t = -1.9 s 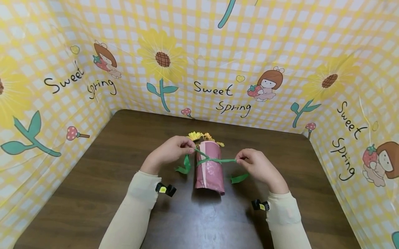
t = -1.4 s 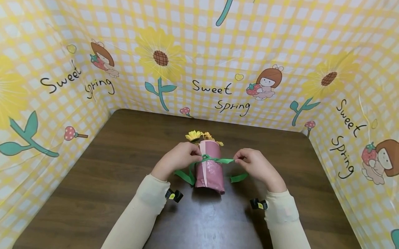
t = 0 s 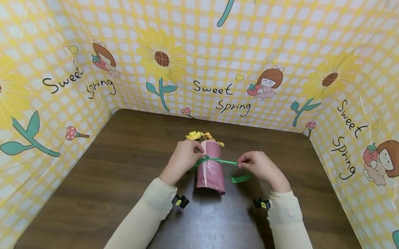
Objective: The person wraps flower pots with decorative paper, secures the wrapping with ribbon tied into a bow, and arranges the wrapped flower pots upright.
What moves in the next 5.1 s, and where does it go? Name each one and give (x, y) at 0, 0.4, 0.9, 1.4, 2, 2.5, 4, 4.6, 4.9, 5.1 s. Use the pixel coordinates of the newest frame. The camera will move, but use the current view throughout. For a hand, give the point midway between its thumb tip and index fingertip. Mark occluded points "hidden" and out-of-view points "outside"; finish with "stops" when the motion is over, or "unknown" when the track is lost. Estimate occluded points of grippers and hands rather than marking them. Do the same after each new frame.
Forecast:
left hand: (197, 153) (194, 154) (196, 155) (198, 158) (199, 151) (196, 146) (193, 147) (206, 160) (198, 159) (195, 151)
right hand: (232, 165) (236, 163) (232, 148) (208, 128) (200, 145) (198, 154) (203, 148) stops

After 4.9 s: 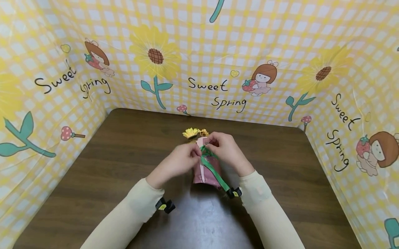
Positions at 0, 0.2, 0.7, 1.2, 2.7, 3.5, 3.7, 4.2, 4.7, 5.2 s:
left hand: (194, 156) (192, 148) (198, 148) (201, 147) (206, 147) (200, 147) (200, 146) (201, 143) (198, 143) (196, 143)
right hand: (199, 144) (199, 145) (200, 144) (200, 145) (204, 147) (207, 146) (207, 145) (208, 145) (210, 144) (212, 145)

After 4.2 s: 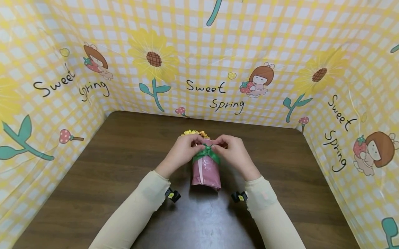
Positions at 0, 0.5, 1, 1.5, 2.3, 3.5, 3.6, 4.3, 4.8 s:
left hand: (199, 145) (196, 144) (194, 145) (192, 145) (190, 146) (188, 147) (187, 148) (185, 147) (184, 148)
right hand: (206, 146) (208, 146) (210, 146) (210, 147) (212, 149) (213, 150) stops

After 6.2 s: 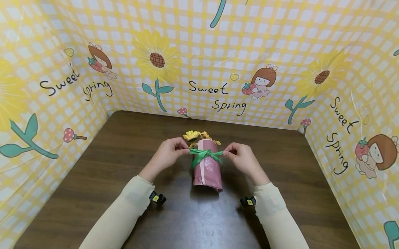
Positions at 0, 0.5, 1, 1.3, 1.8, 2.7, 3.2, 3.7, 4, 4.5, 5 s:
left hand: (182, 150) (182, 151) (181, 151) (181, 152) (180, 152) (179, 153) (179, 152) (180, 150) (180, 150) (179, 152) (187, 161)

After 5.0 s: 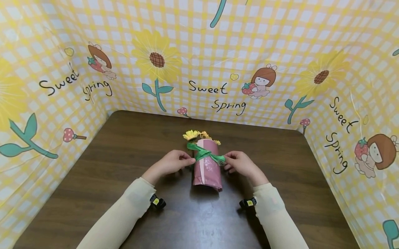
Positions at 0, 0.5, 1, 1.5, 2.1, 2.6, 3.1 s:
flower pot wrapped in pink paper: (207, 163) (207, 163) (207, 163) (207, 163) (207, 159) (209, 154) hidden
left hand: (187, 161) (188, 167) (192, 167) (192, 166) (194, 161) (194, 152) unknown
right hand: (216, 158) (212, 160) (210, 163) (211, 164) (210, 159) (210, 152) unknown

